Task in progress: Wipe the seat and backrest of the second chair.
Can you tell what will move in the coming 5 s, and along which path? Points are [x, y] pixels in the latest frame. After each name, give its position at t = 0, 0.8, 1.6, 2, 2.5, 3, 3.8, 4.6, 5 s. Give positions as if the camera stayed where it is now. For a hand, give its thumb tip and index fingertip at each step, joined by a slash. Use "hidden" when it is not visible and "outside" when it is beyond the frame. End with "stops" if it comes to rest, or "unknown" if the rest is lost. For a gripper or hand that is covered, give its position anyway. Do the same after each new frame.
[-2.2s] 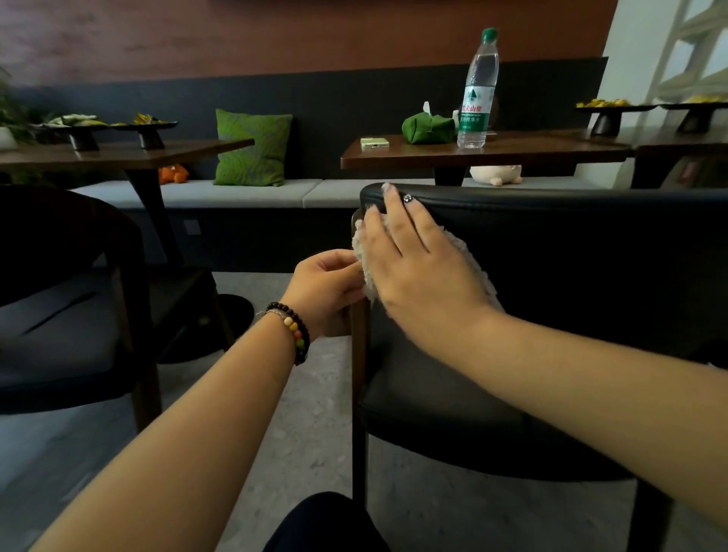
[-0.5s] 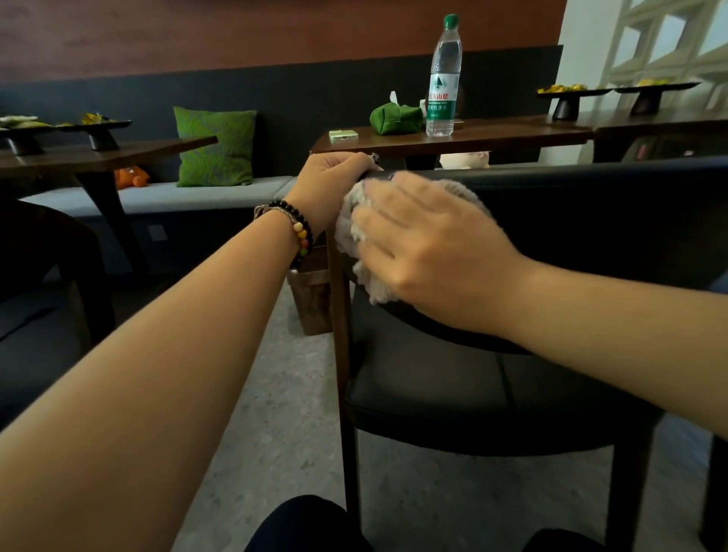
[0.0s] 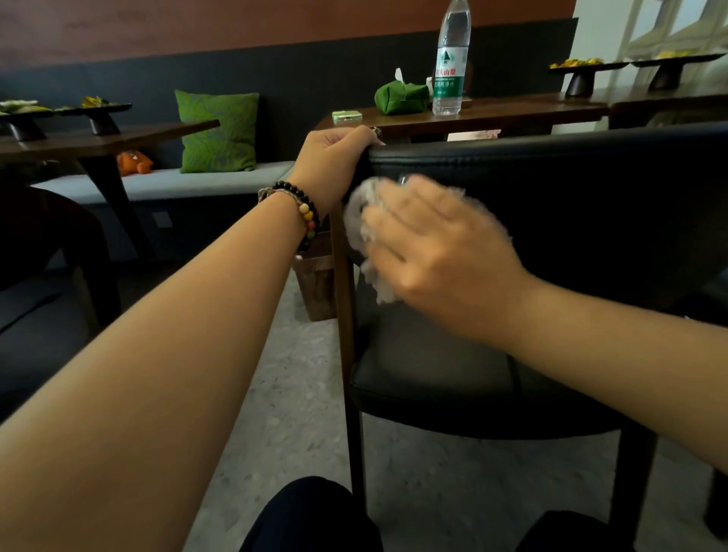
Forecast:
grey cleaning cloth: [404, 233] [452, 318] [485, 247] [495, 326] [503, 336] [542, 249] outside outside outside
left hand: [377, 139]/[373, 160] [361, 135]/[385, 159] [416, 113]/[434, 157] [403, 117]/[432, 148] [406, 124]/[432, 152] [417, 125]/[446, 151] [714, 79]/[648, 162] [715, 72]/[643, 156] [633, 194]/[627, 110]
right hand: [390, 236]/[385, 220] [439, 349]/[438, 331] [495, 248]/[484, 237] [484, 324]/[478, 324] [492, 344]/[487, 341] [552, 256]/[536, 241] outside outside outside

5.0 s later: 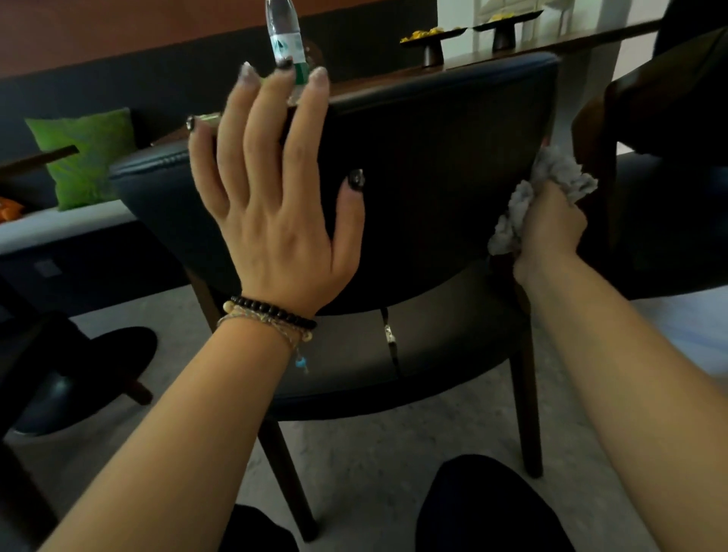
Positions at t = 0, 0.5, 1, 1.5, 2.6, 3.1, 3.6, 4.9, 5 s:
grey cleaning cloth: [540, 193] [556, 152] [560, 142] [555, 148] [518, 221] [500, 236] [439, 313] [361, 200] [346, 167]
left hand: [345, 166]/[309, 85] [342, 174]/[305, 92] [347, 174]/[309, 91] [351, 173]/[312, 89] [350, 174]/[311, 87] [276, 229]/[185, 247] [244, 289]/[288, 292] [250, 279]/[297, 271] [251, 279]/[295, 270]
right hand: [529, 187]/[521, 182] [546, 154]/[568, 128] [554, 136]/[557, 123] [551, 143]/[557, 125] [510, 219]/[515, 206] [491, 236]/[507, 220] [428, 299]/[430, 286] [327, 218]/[325, 181] [315, 188]/[303, 150]

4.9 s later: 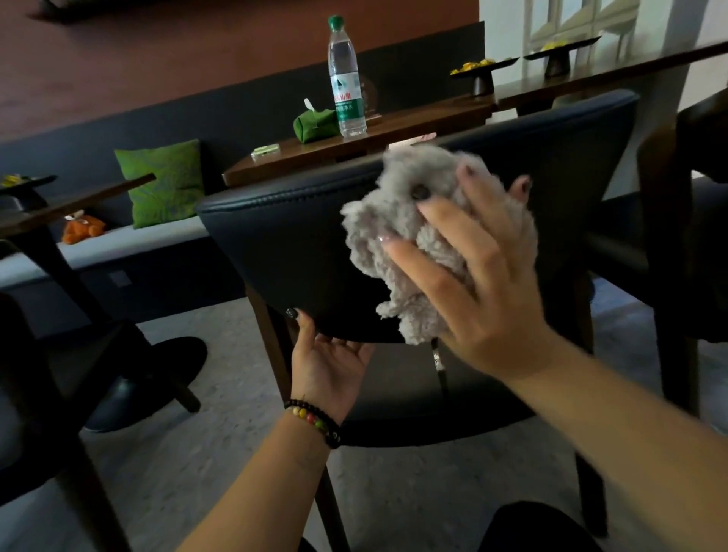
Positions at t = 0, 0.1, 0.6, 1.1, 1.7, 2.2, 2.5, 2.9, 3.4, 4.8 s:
grey cleaning cloth: [430, 237] [418, 206] [377, 231] [419, 384] [382, 376] [370, 403] [326, 390] [403, 383] [521, 349] [433, 377]
left hand: [309, 303]/[349, 296] [310, 302]/[348, 295] [308, 303]/[348, 296] [311, 345]/[335, 338] [284, 406]/[292, 403] [298, 406]/[300, 410] [305, 411]/[310, 407] [357, 407]/[366, 411] [360, 410]/[358, 417] [314, 409]/[340, 428]
right hand: [394, 252]/[399, 220] [384, 224]/[380, 192] [352, 249]/[331, 230] [408, 391]/[379, 380] [373, 387]/[376, 364] [368, 424]/[359, 400] [311, 399]/[310, 375] [397, 400]/[394, 374] [522, 356]/[521, 347] [426, 382]/[430, 364]

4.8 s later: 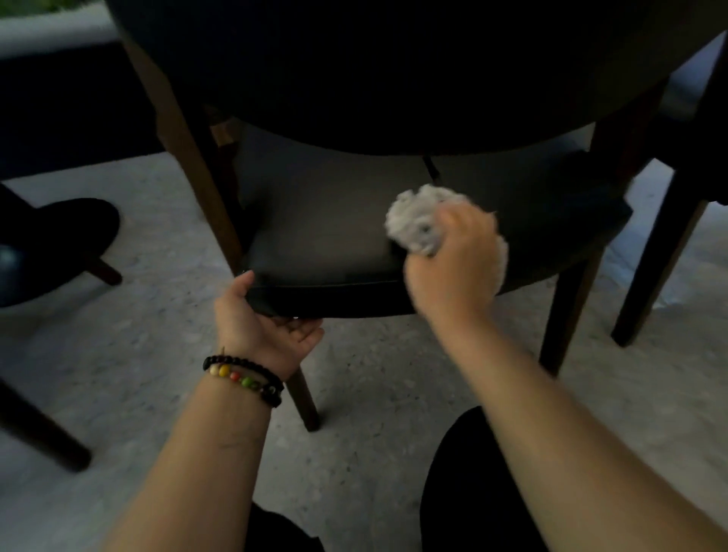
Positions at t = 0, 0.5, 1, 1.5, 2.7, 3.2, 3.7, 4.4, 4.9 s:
grey cleaning cloth: [435, 228] [289, 260] [278, 303] [296, 319] [488, 289] [573, 252] [458, 303] [360, 348] [376, 327]
left hand: [264, 271]/[299, 295] [206, 288]/[262, 306] [203, 299]/[263, 314] [211, 297]/[265, 312] [352, 259]/[352, 281] [368, 257]/[338, 298] [382, 255]/[370, 283] [308, 289]/[370, 321] [264, 286]/[278, 311]
right hand: [428, 233]/[430, 212] [284, 287]/[280, 240] [261, 313]/[242, 288] [280, 325]/[265, 315] [471, 294]/[482, 271] [591, 245]/[589, 231] [469, 295]/[463, 291] [362, 337]/[343, 331] [387, 293]/[360, 300]

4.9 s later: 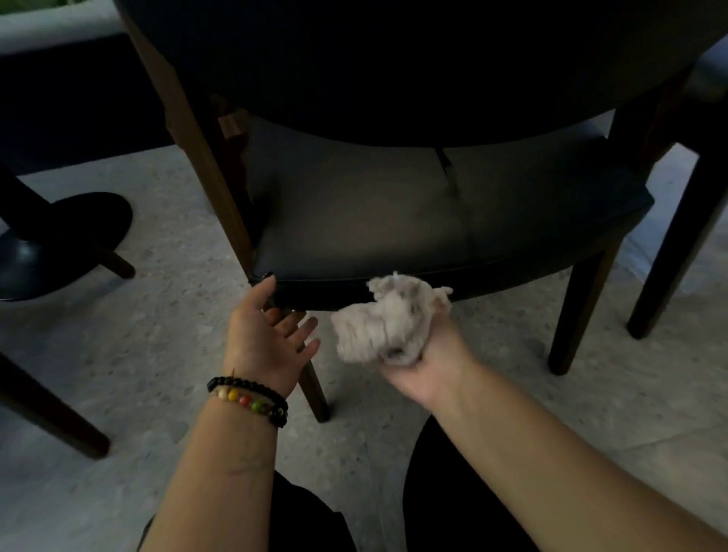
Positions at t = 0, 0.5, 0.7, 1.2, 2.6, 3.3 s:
grey cleaning cloth: [390, 321] [274, 240] [323, 237] [374, 232] [569, 172] [268, 215]
left hand: [279, 279]/[292, 303] [271, 276]/[300, 292] [276, 280]/[300, 295] [303, 254]/[325, 266] [301, 265]/[327, 285] [298, 264]/[329, 281]
right hand: [402, 287]/[375, 294] [265, 259]/[245, 224] [305, 249]/[304, 218] [381, 257]/[367, 202] [561, 171]/[584, 142] [256, 220]/[242, 188]

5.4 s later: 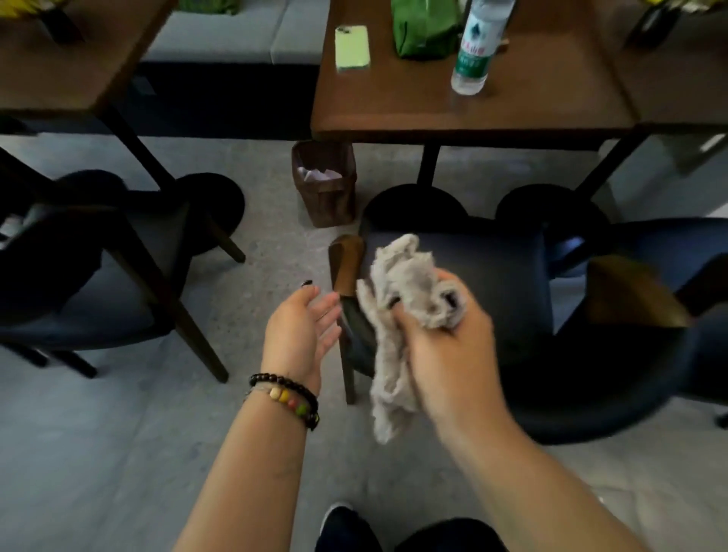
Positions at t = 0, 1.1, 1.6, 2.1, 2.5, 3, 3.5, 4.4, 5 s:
grey cleaning cloth: [404, 313] [653, 291] [625, 307] [543, 419] [496, 469] [553, 330] [458, 267] [415, 335] [451, 338]
black padded chair with wooden frame: [506, 330] [470, 318] [441, 329] [374, 355] [340, 366] stops
left hand: [314, 292]/[327, 290] [597, 303]/[579, 318] [591, 319]/[558, 345] [473, 412]/[447, 413] [434, 424]/[405, 417] [447, 328]/[409, 322] [463, 340]/[435, 325] [444, 345]/[407, 342] [443, 364]/[416, 358]
right hand: [388, 299]/[388, 275] [622, 274]/[610, 279] [610, 298]/[594, 292] [521, 395]/[539, 388] [459, 452]/[461, 459] [529, 334]/[525, 340] [450, 277]/[452, 252] [419, 338]/[403, 337] [459, 340]/[442, 338]

